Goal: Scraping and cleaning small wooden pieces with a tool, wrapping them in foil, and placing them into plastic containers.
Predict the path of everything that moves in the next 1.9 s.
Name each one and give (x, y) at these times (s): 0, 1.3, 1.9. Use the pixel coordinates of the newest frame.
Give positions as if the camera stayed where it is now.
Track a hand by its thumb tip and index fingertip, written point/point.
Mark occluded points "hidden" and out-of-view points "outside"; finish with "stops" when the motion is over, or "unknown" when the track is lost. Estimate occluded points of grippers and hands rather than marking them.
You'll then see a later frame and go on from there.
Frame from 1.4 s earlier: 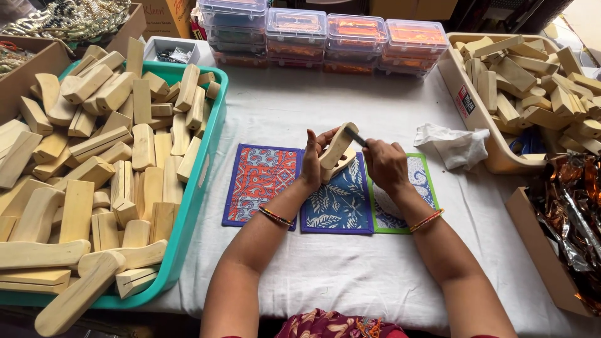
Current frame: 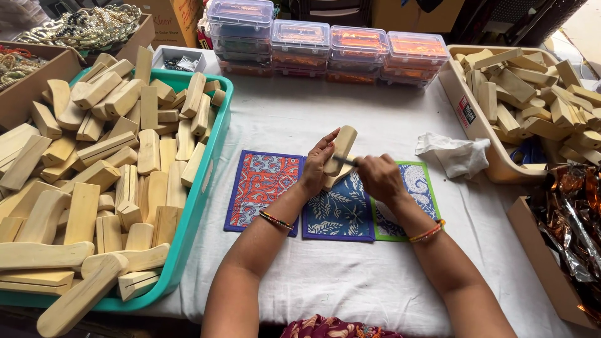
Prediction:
dark metal scraping tool: (347, 161) (353, 152) (351, 145)
right hand: (355, 166)/(361, 167) (362, 160)/(366, 160) (359, 154)/(363, 155)

